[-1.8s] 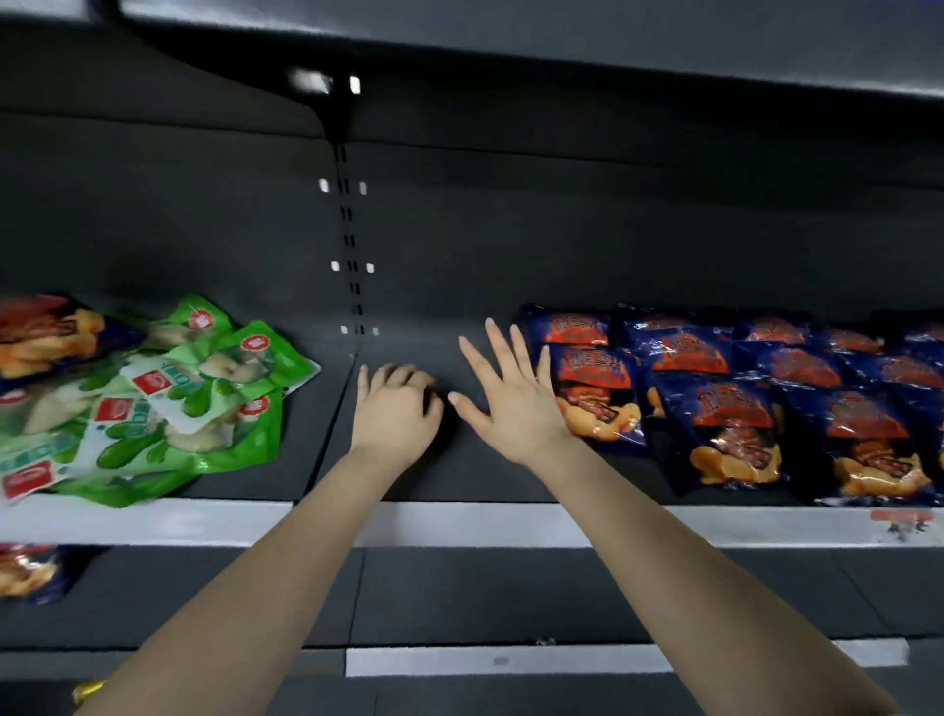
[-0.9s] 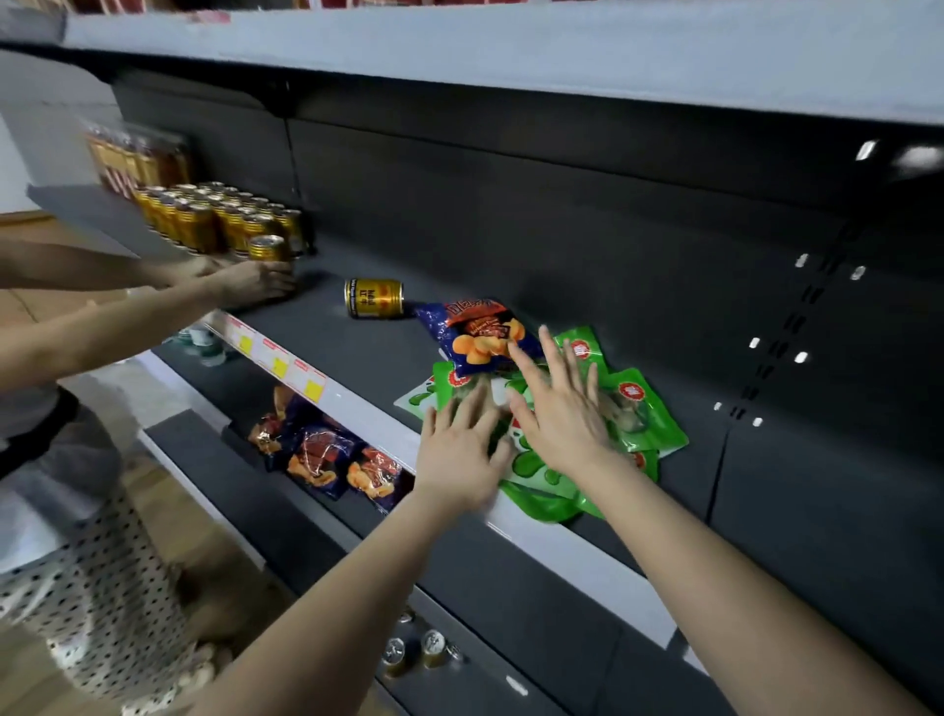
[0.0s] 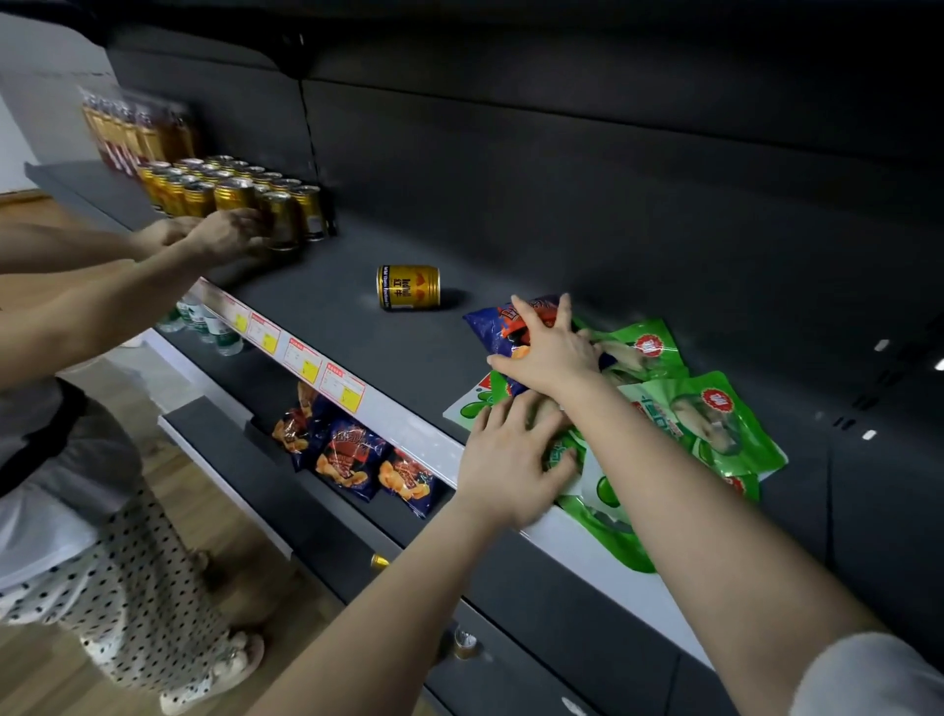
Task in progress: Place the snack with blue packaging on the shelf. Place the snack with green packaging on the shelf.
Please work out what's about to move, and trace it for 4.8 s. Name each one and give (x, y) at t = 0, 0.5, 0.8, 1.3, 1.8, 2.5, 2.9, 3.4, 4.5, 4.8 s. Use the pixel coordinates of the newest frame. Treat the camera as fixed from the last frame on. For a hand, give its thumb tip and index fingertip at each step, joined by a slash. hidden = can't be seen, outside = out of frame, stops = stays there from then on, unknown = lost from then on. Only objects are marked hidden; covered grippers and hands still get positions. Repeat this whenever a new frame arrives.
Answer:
blue chip bag: (519, 331) (652, 298) (884, 411) outside outside outside outside outside outside outside
left hand: (568, 449)/(564, 409) (570, 451)/(579, 412) (675, 440)/(679, 435) outside outside outside outside outside outside (795, 605)/(726, 537)
right hand: (488, 355)/(518, 295) (634, 310)/(711, 230) (860, 433)/outside outside outside outside outside outside outside (809, 583)/(804, 509)

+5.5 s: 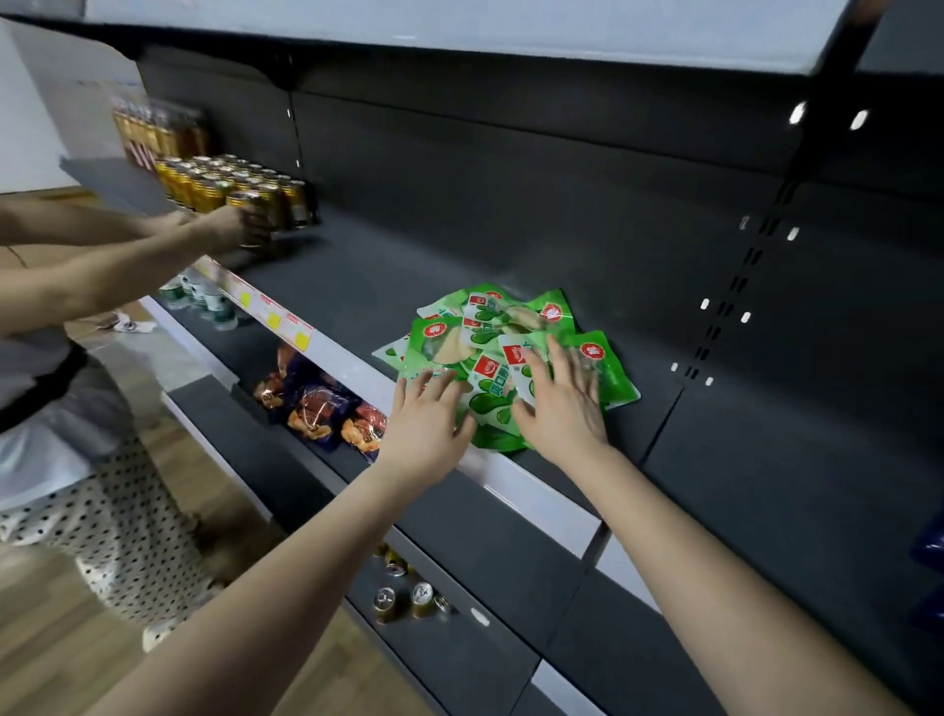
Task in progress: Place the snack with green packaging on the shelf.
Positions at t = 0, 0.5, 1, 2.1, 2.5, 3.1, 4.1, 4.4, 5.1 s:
green snack pouch: (561, 362) (554, 363) (560, 386) (770, 441) (868, 461) (785, 514) (820, 506) (825, 497) (826, 500)
left hand: (469, 408)/(464, 381) (488, 398)/(494, 365) (487, 399)/(487, 373) (746, 445)/(750, 440) (832, 522)/(848, 519) (766, 497)/(764, 440) (743, 497)/(766, 478) (750, 498)/(764, 478) (737, 496)/(750, 481)
right hand: (518, 397)/(527, 343) (508, 388)/(540, 349) (522, 414)/(533, 383) (888, 487)/(928, 438) (841, 469)/(885, 453) (856, 506)/(916, 464) (765, 534)/(800, 479) (770, 510)/(805, 466) (772, 491)/(813, 463)

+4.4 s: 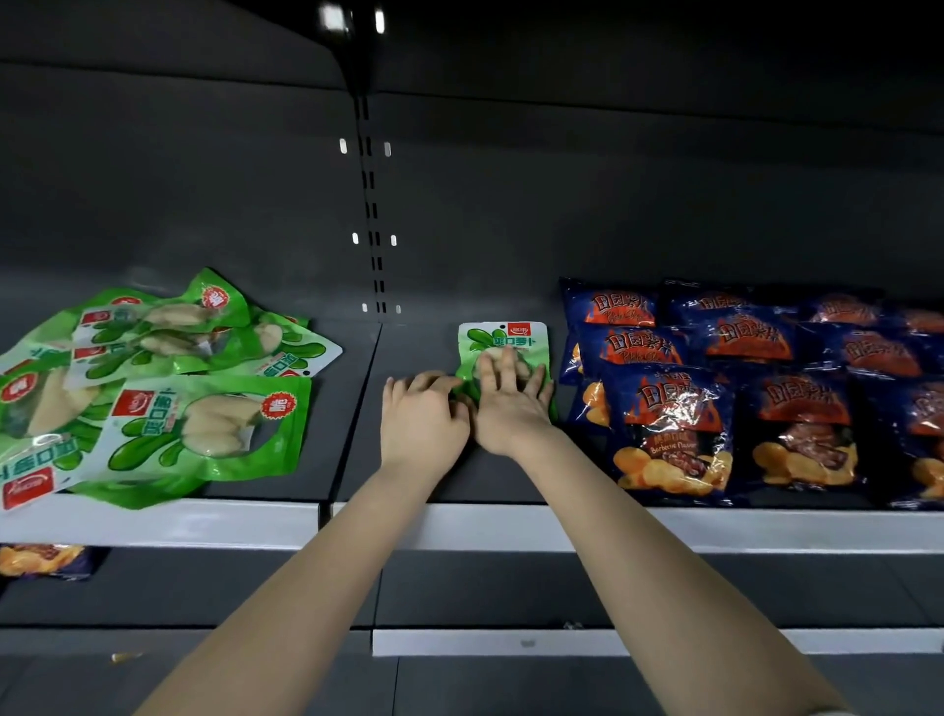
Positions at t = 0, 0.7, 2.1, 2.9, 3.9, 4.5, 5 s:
green snack pouch: (204, 425) (204, 425) (204, 425) (227, 421) (330, 434) (459, 393) (513, 391)
left hand: (450, 400)/(458, 377) (441, 404)/(450, 384) (142, 432)/(137, 398) (109, 454)/(109, 425) (236, 413)/(253, 360) (443, 422)/(405, 361) (464, 412)/(466, 379)
right hand: (473, 400)/(485, 351) (468, 384)/(490, 346) (188, 411)/(205, 362) (144, 480)/(169, 395) (341, 391)/(362, 333) (476, 348)/(489, 320) (490, 430)/(487, 385)

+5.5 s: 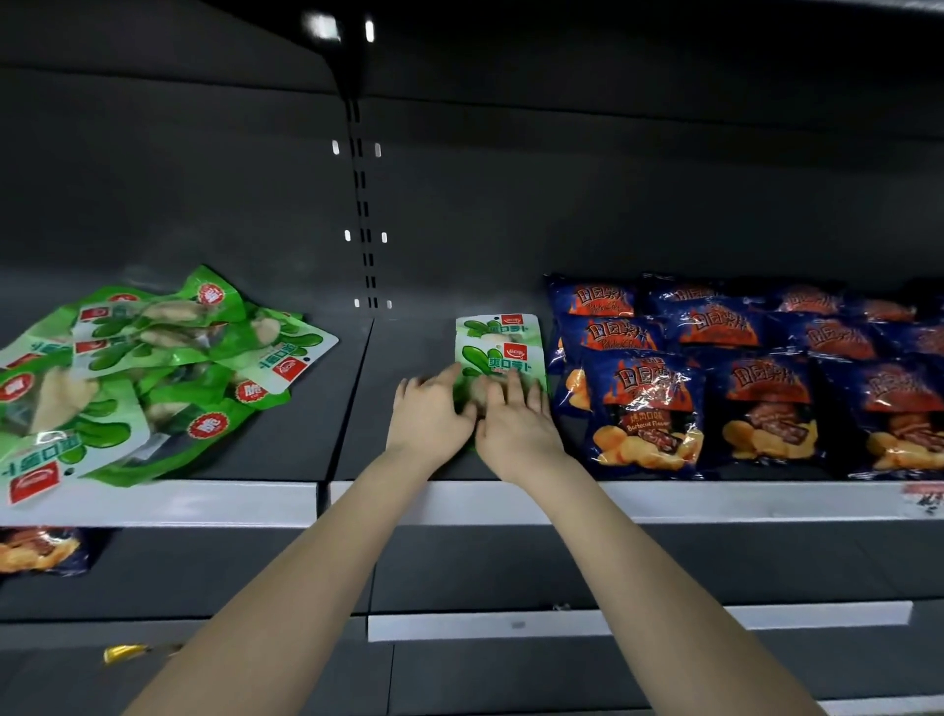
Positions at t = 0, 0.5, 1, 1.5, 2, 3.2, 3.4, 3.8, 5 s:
green snack pouch: (501, 387) (506, 381) (507, 370) (504, 374) (477, 374) stops
green snack pouch: (165, 345) (165, 345) (165, 345) (165, 345) (165, 345) (169, 351) (190, 369) (249, 382) (504, 349)
left hand: (465, 401)/(457, 359) (470, 404)/(468, 363) (458, 391)/(472, 370) (432, 392)/(449, 363) (229, 405)/(228, 368) (132, 432)/(110, 396) (126, 431)/(105, 395) (173, 413)/(141, 373) (502, 409)/(517, 369)
right hand: (484, 411)/(489, 376) (491, 403)/(489, 376) (473, 407)/(486, 364) (472, 395)/(477, 363) (295, 404)/(297, 367) (190, 374)/(183, 342) (213, 391)/(200, 364) (296, 412)/(298, 387) (483, 340)/(493, 332)

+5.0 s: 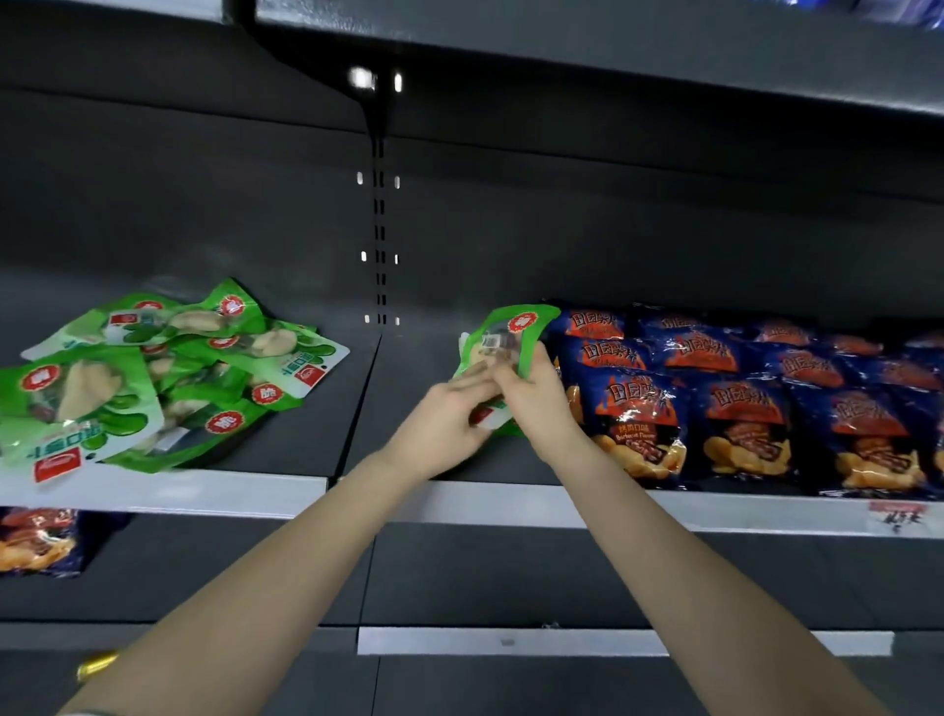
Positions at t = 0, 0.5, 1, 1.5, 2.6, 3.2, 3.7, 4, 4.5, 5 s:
green snack pouch: (504, 362) (482, 390) (451, 363) (491, 345) (503, 416) (501, 414) (499, 431) (501, 423) stops
left hand: (501, 417)/(517, 380) (468, 401)/(448, 363) (458, 367)/(459, 336) (494, 355)/(492, 348) (479, 385)/(477, 354) (424, 380)/(414, 359) (426, 382)/(416, 366) (427, 380)/(417, 366) stops
right hand: (486, 352)/(495, 347) (510, 377)/(499, 355) (486, 371)/(483, 305) (489, 368)/(499, 321) (485, 426)/(507, 384) (443, 403)/(451, 351) (450, 395)/(473, 356) (453, 392)/(478, 357) (451, 399)/(458, 350) (441, 387)/(454, 349)

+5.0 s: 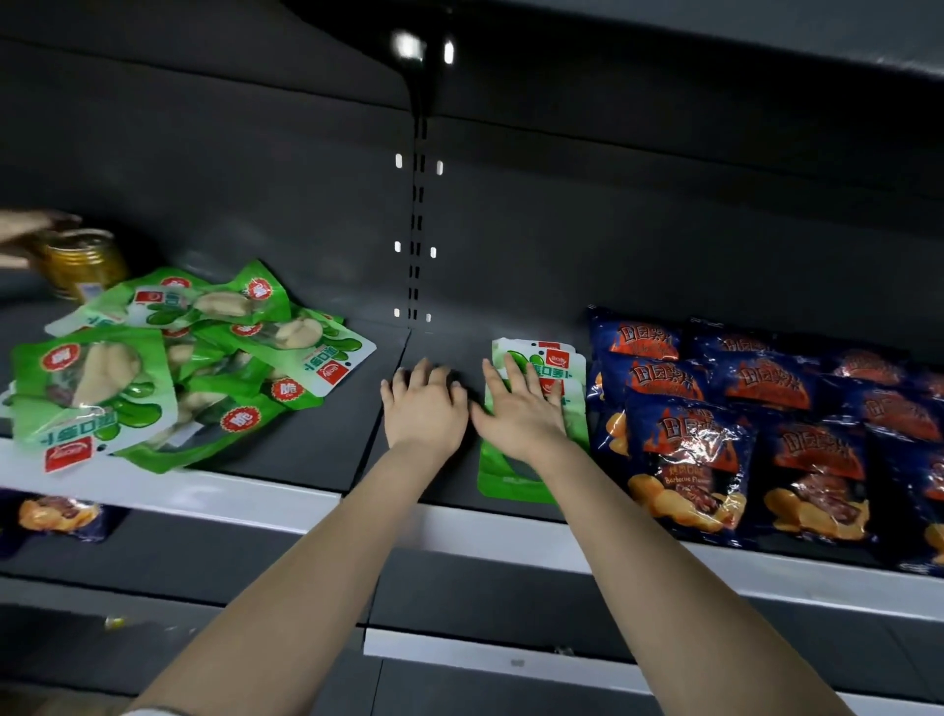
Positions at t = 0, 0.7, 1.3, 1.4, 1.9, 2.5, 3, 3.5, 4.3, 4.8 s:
green snack pouch: (93, 390) (93, 390) (93, 390) (106, 388) (107, 390) (228, 359) (379, 367) (441, 346) (423, 395) (435, 391)
left hand: (453, 381)/(446, 365) (139, 393)/(122, 364) (39, 437)/(39, 406) (45, 437)/(47, 410) outside/(8, 414) (196, 377)/(164, 348) (360, 390)/(354, 399) (426, 434)/(438, 404) (388, 400)/(398, 385) (364, 391)/(374, 373)
right hand: (470, 397)/(487, 355) (187, 395)/(188, 344) (77, 462)/(116, 365) (77, 454)/(112, 366) (140, 420)/(108, 391) (287, 334)/(281, 331) (432, 337)/(432, 312) (414, 372)/(435, 358) (417, 431)/(426, 374) (385, 430)/(398, 384)

